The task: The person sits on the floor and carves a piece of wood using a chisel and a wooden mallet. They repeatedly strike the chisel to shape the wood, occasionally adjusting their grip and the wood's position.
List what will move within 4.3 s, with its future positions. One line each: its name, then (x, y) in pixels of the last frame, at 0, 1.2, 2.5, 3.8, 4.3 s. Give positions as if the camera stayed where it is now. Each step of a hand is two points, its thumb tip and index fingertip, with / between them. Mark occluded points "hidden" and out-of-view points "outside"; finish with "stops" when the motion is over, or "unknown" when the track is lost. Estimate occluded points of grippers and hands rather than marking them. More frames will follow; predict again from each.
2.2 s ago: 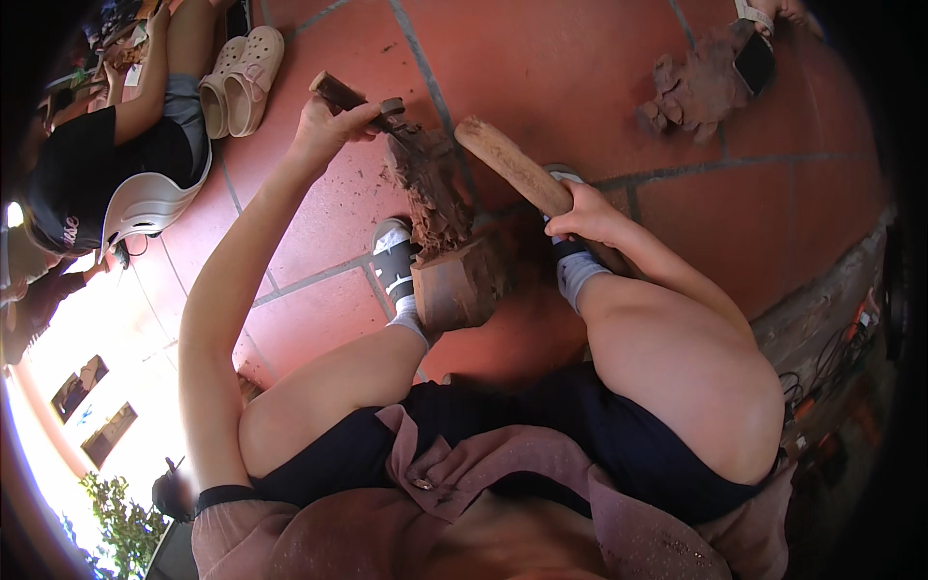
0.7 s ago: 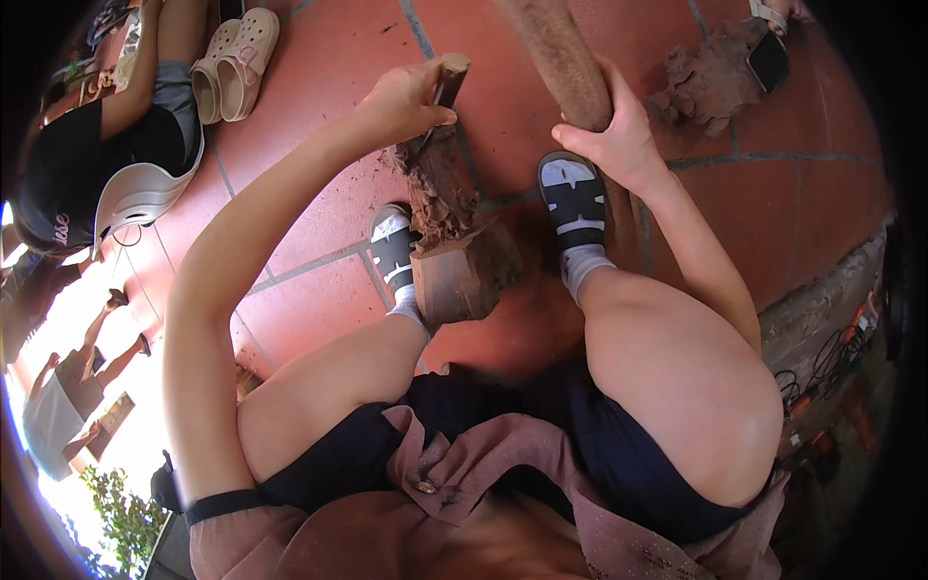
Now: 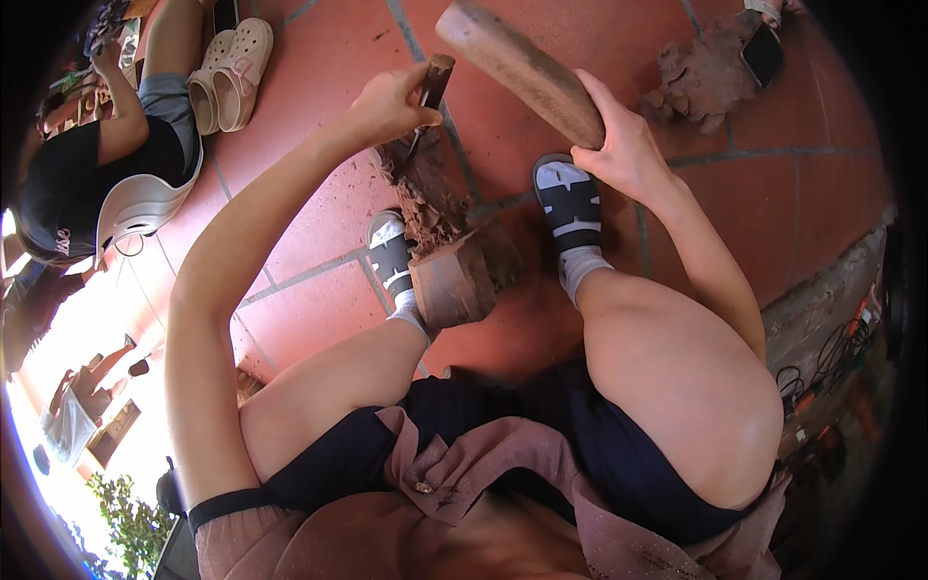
wood-handled chisel: (429, 99) (373, 164) (367, 104) (353, 90) (357, 88)
long wooden mallet: (548, 90) (582, 131) (500, 59) (452, 31) (455, 22)
left hand: (437, 124)/(427, 92) (385, 181)/(377, 142) (381, 116)/(373, 89) (366, 106)/(354, 72) (373, 103)/(362, 64)
right hand: (583, 146)/(573, 74) (600, 168)/(608, 126) (513, 117)/(493, 69) (481, 90)/(445, 4) (501, 67)/outside

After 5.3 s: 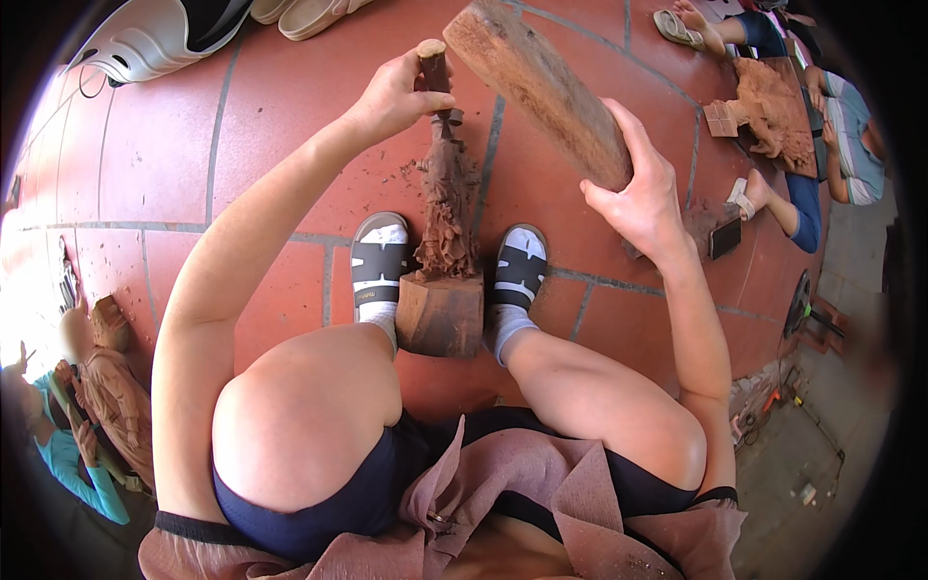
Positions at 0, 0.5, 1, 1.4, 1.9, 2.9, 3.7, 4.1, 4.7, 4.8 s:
wood-handled chisel: (436, 83) (436, 80) (397, 78) (420, 91) (423, 97) (451, 108) (473, 112) (475, 117) stops
long wooden mallet: (568, 116) (546, 58) (548, 69) (531, 87) (593, 96) (589, 113) (583, 136) (585, 130) (582, 144) (572, 149)
left hand: (449, 98)/(446, 73) (449, 94)/(447, 68) (407, 74)/(400, 57) (441, 87)/(439, 77) (428, 102)/(428, 78) (464, 130)/(472, 106) (480, 132)/(483, 102) stops
right hand: (594, 179)/(604, 98) (598, 113)/(556, 19) (598, 119)/(552, 30) (591, 135)/(549, 48) (567, 103)/(514, 30) (597, 160)/(605, 67) (602, 186)/(613, 104) (600, 184)/(618, 98) (597, 198)/(614, 112) (593, 202)/(604, 118)

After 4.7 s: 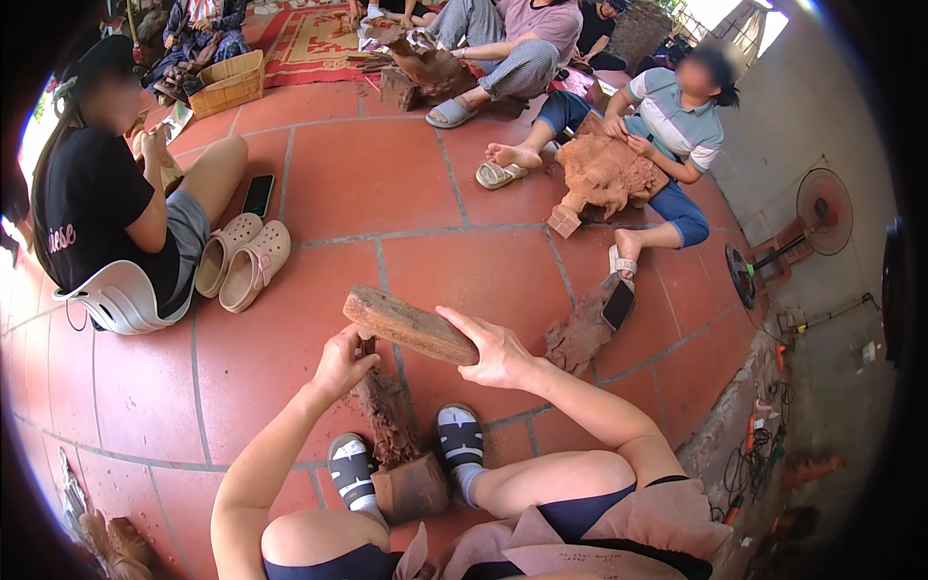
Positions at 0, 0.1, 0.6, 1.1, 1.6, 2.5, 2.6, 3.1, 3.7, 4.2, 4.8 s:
wood-handled chisel: (365, 347) (367, 351) (347, 336) (331, 336) (343, 336) (322, 323) (321, 323) (353, 331) (365, 352) (362, 344) (343, 338)
long wooden mallet: (435, 336) (432, 343) (467, 335) (499, 322) (486, 323) (478, 327) (466, 333) (458, 346) (437, 338) (427, 329) (432, 326)
left hand: (376, 359)/(373, 339) (375, 359)/(373, 340) (354, 337)/(345, 322) (331, 332)/(325, 319) (339, 337)/(329, 312) (331, 320)/(322, 310) (329, 324)/(317, 308) (364, 343)/(351, 318) (376, 362)/(367, 342) (373, 357)/(365, 335) (349, 348)/(350, 333)
right hand: (466, 363)/(442, 304) (466, 367)/(441, 311) (470, 369)/(473, 325) (477, 363)/(478, 334) (468, 367)/(468, 339) (464, 378)/(465, 358) (459, 380)/(462, 361) (455, 379)/(456, 354) (453, 368)/(448, 322) (461, 352)/(449, 309) unknown

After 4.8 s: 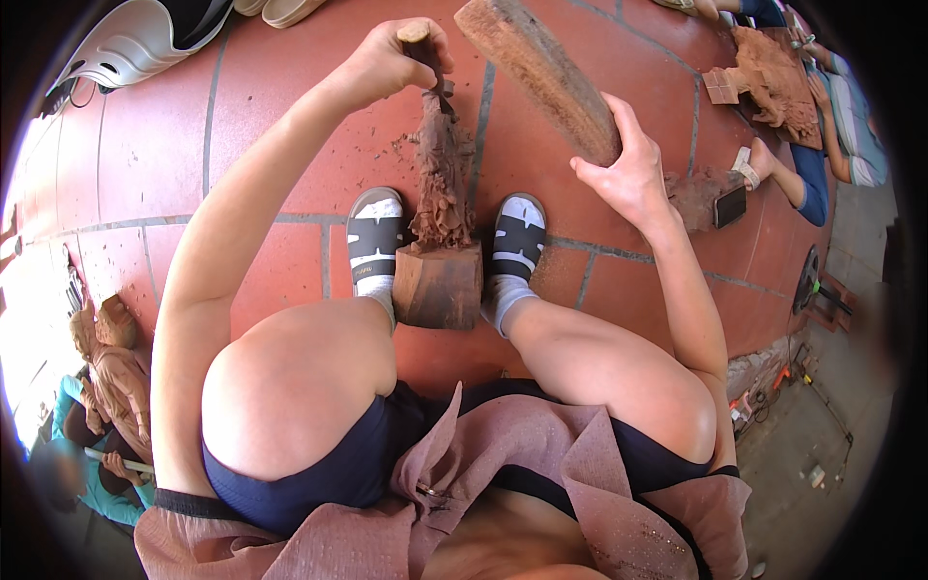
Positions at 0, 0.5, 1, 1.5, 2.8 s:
wood-handled chisel: (426, 62) (447, 84) (468, 68) (483, 63) (443, 61)
long wooden mallet: (564, 92) (574, 92) (596, 83) (587, 88) (553, 59)
left hand: (430, 78)/(440, 58) (449, 108)/(457, 93) (461, 99)/(477, 81) (469, 90)/(481, 75) (452, 85)/(454, 58)

